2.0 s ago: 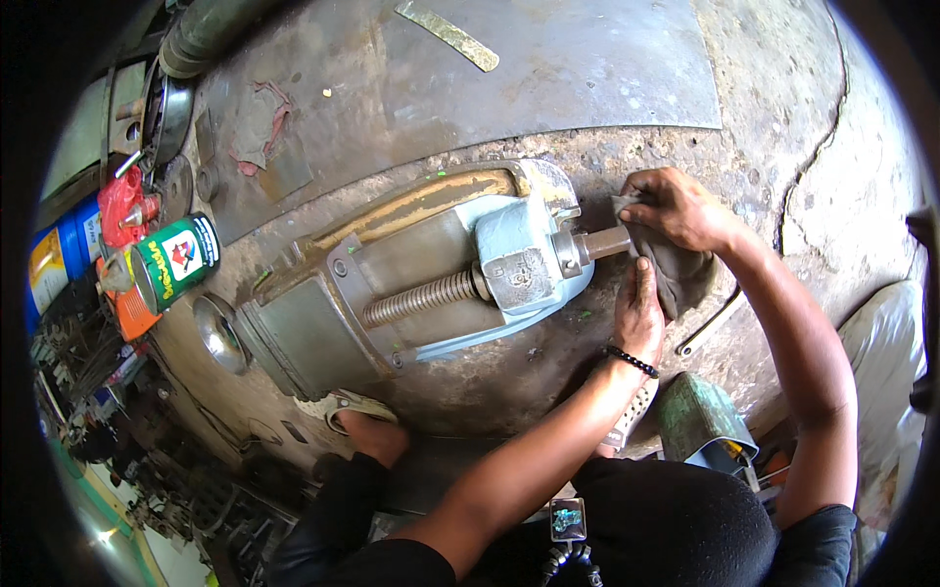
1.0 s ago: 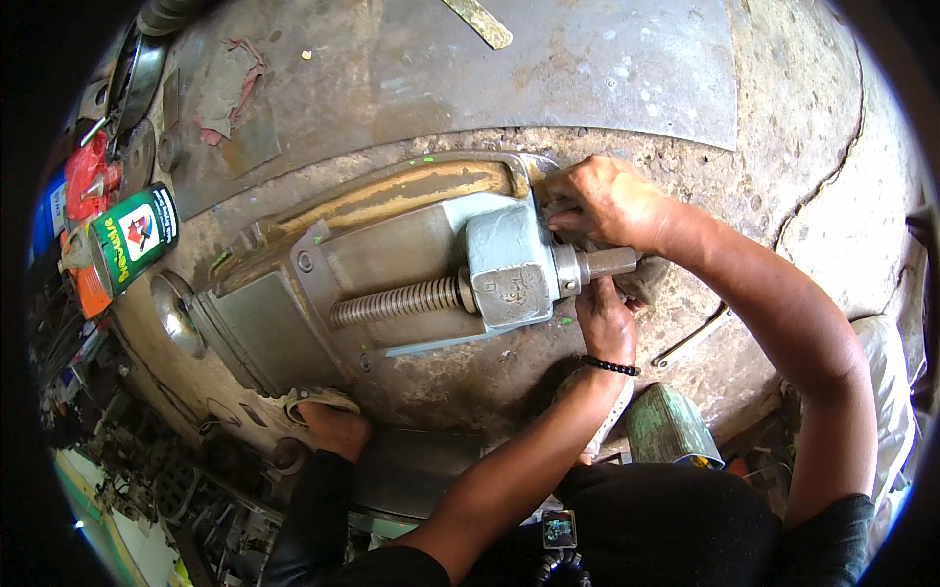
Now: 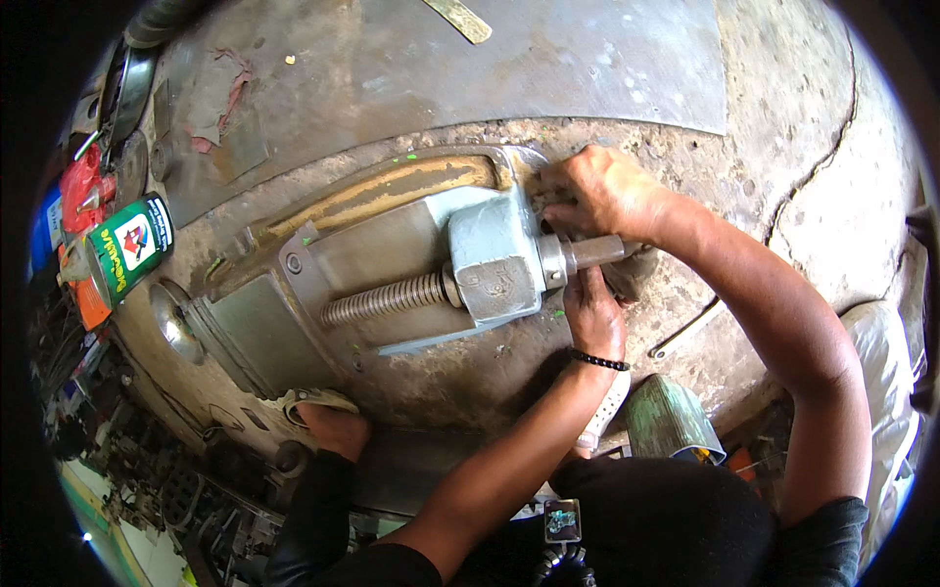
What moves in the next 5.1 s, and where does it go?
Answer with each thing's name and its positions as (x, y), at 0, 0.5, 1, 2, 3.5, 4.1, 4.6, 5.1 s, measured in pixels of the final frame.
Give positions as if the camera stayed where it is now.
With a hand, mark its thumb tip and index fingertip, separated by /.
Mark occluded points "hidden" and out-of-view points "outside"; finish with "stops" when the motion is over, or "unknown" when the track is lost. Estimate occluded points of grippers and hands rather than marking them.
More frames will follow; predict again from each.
dirty gray-brown rag: (629, 267) (633, 263) (633, 250) (690, 294) (649, 334) (610, 294) (653, 256) (638, 263)
left hand: (586, 256)/(597, 244) (597, 258)/(605, 247) (599, 258)/(606, 250) (667, 301)/(649, 267) (637, 285)/(633, 266) (581, 258)/(591, 248) (624, 254)/(626, 248) (618, 257)/(616, 255)
right hand: (559, 215)/(551, 188) (583, 213)/(589, 193) (595, 202)/(610, 192) (695, 256)/(692, 264) (646, 292)/(654, 289) (577, 224)/(572, 227) (587, 222)/(585, 205) (562, 221)/(554, 196)

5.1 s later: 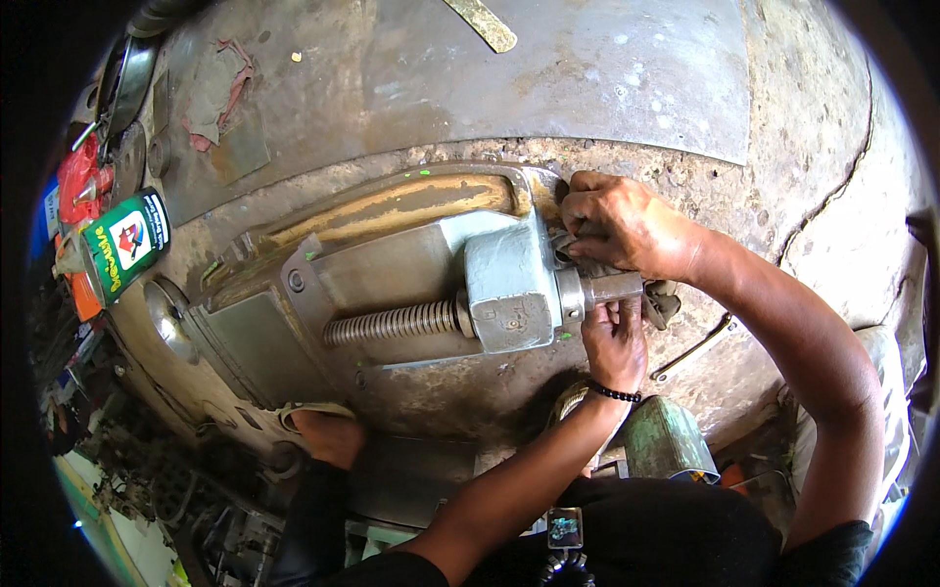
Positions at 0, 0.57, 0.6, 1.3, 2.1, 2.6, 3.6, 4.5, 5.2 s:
dirty gray-brown rag: (651, 293) (643, 317) (644, 318) (646, 313) (643, 316) (638, 317) (647, 288) (695, 313) (635, 365)
left hand: (630, 285)/(628, 282) (612, 304)/(617, 294) (612, 304)/(616, 293) (613, 299)/(615, 290) (615, 299)/(616, 293) (614, 298)/(613, 288) (625, 295)/(622, 281) (679, 328)/(670, 334) (623, 341)/(637, 321)
right hand: (578, 247)/(571, 220) (570, 263)/(568, 239) (570, 263)/(569, 239) (565, 259)/(568, 233) (563, 254)/(566, 229) (565, 243)/(564, 225) (590, 238)/(602, 221) (696, 250)/(707, 266) (635, 300)/(633, 282)

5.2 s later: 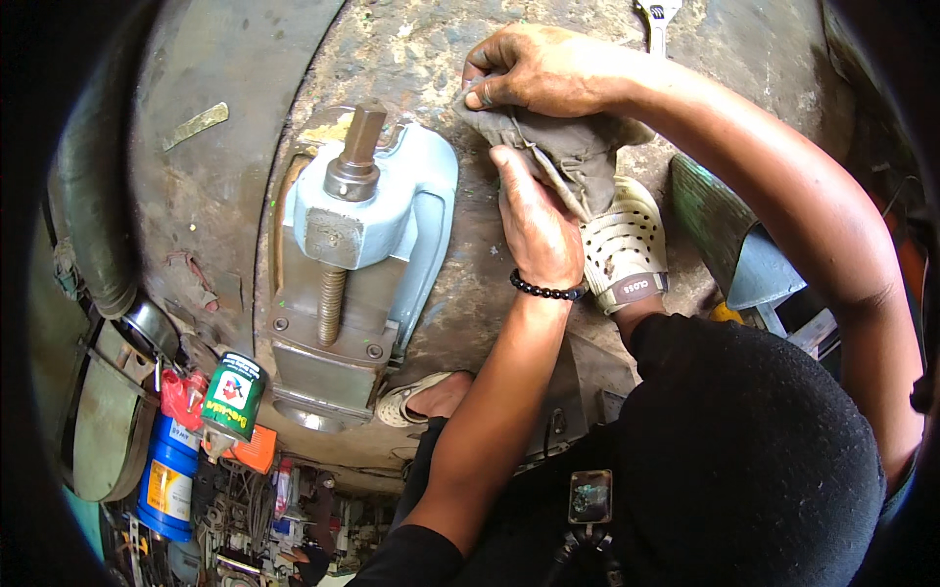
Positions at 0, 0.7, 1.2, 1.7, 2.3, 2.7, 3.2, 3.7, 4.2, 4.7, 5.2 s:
dirty gray-brown rag: (566, 150) (461, 88) (406, 110) (404, 115) (406, 125) (415, 120) (422, 117) (419, 108) (419, 117) (422, 123) (415, 127)
left hand: (495, 145)/(526, 109) (470, 93)/(475, 87) (455, 130)/(452, 113) (453, 146)/(453, 131) (469, 156)/(470, 136) (501, 161)/(500, 131) (500, 156)/(497, 129) (485, 154)/(489, 128) (462, 158)/(478, 124) (471, 154)/(479, 127) (468, 150)/(483, 124)
right hand: (466, 102)/(472, 88) (442, 78)/(406, 51) (445, 131)/(389, 110) (445, 139)/(383, 121) (456, 155)/(383, 133) (455, 156)/(383, 136) (454, 153)/(385, 135) (438, 141)/(378, 123) (449, 161)/(385, 138) (450, 155)/(390, 147) (433, 144)/(390, 152)

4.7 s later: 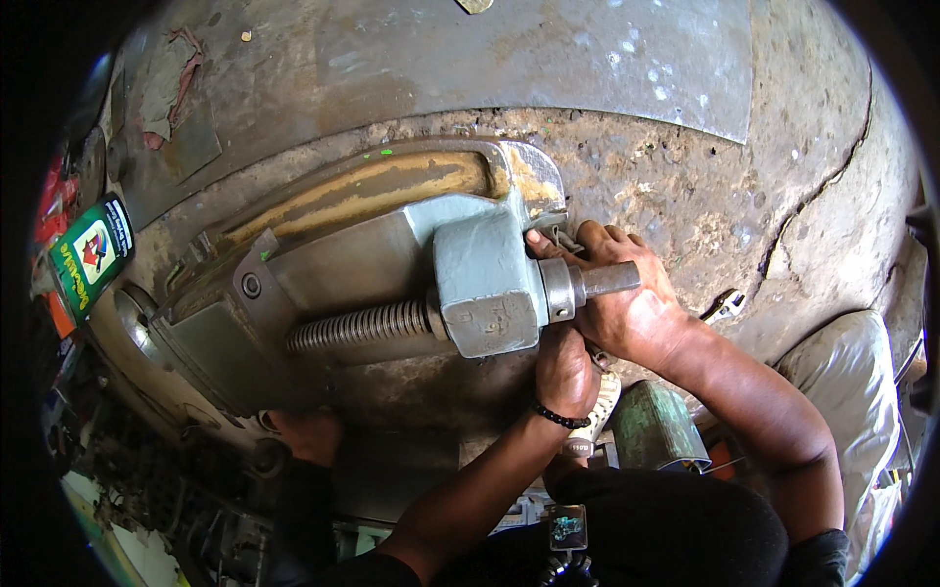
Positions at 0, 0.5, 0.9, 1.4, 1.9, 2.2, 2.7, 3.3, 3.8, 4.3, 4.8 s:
dirty gray-brown rag: (561, 238) (556, 236) (588, 344) (583, 334) (587, 330) (630, 342) (663, 307) (652, 284) (664, 261) (670, 300) (642, 274)
left hand: (567, 297)/(574, 271) (568, 292)/(577, 270) (567, 292)/(582, 269) (565, 281)/(589, 271) (578, 282)/(594, 261) (618, 300)/(637, 300) (641, 329)/(645, 297) (639, 287)/(636, 268) (640, 285)/(647, 276) (649, 312)/(649, 288) (628, 289)/(619, 278)
right hand: (570, 296)/(537, 238) (572, 280)/(536, 245) (574, 280)/(568, 262) (570, 289)/(577, 280) (580, 283)/(584, 275) (637, 304)/(643, 294) (679, 278)/(683, 230) (618, 238)/(617, 225) (654, 216)/(637, 212) (671, 261)/(664, 259) (608, 237)/(601, 218)

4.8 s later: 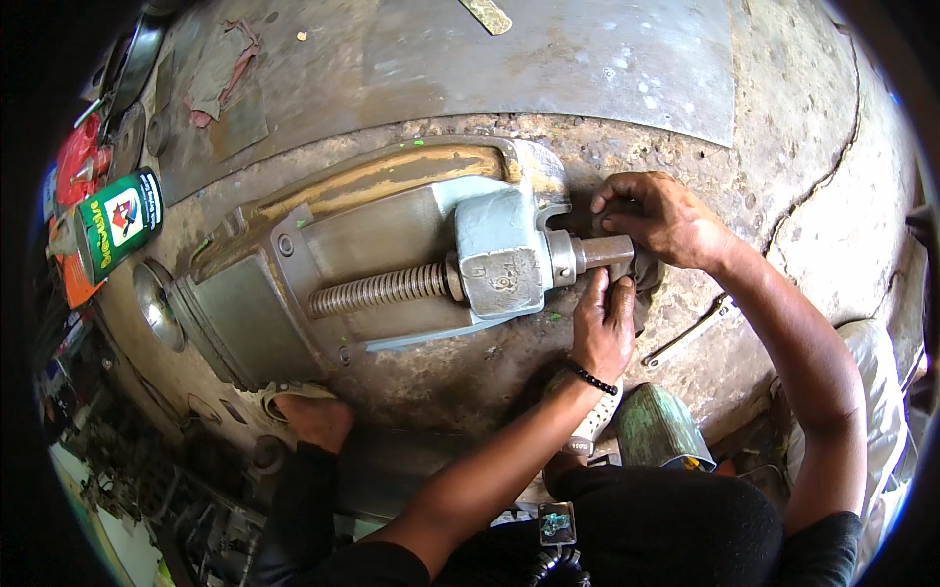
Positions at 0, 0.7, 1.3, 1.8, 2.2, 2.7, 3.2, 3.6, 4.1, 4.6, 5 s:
dirty gray-brown rag: (640, 264) (625, 279) (613, 288) (611, 293) (608, 294) (614, 289) (678, 280) (662, 320) (679, 452) (693, 484) (712, 501)
left hand: (628, 280)/(620, 273) (609, 277)/(614, 274) (595, 277)/(600, 280) (590, 281)/(587, 271) (581, 280)/(590, 279) (589, 277)/(592, 270) (657, 299)/(647, 300) (636, 341)/(640, 338) (648, 457)/(653, 417) (436, 436)/(440, 409) (403, 470)/(402, 437)
right hand: (607, 228)/(601, 212) (569, 221)/(568, 198) (557, 210)/(552, 194) (553, 211)/(555, 193) (561, 201)/(561, 188) (562, 208)/(573, 190) (678, 229)/(696, 232) (670, 319)/(678, 259) (668, 469)/(708, 414) (697, 490)/(734, 453) (723, 515)/(739, 493)

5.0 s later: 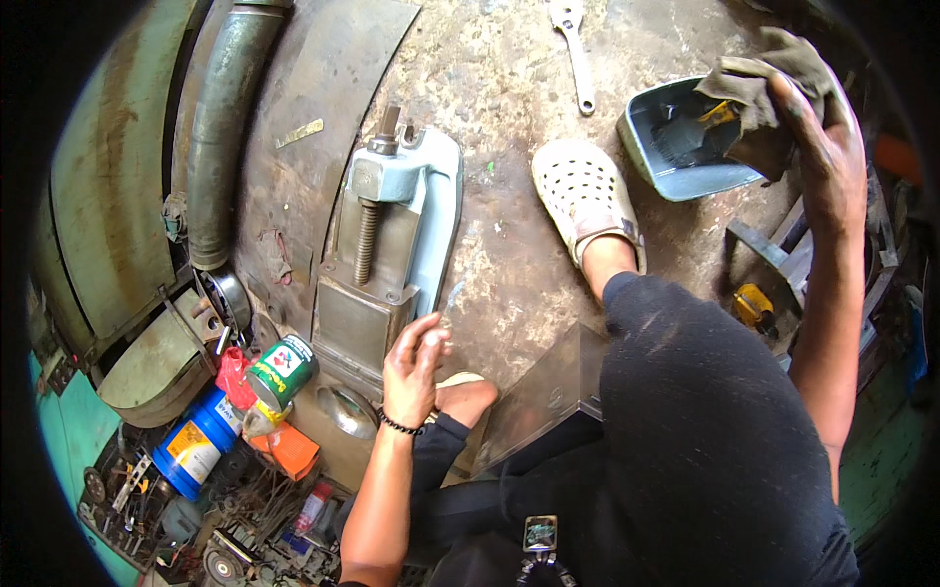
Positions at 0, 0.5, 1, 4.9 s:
dirty gray-brown rag: (761, 100) (903, 232) (922, 303) hidden
left hand: (434, 334)/(436, 317) (333, 425)/(332, 408) (310, 468)/(305, 450) (441, 326)/(460, 340)

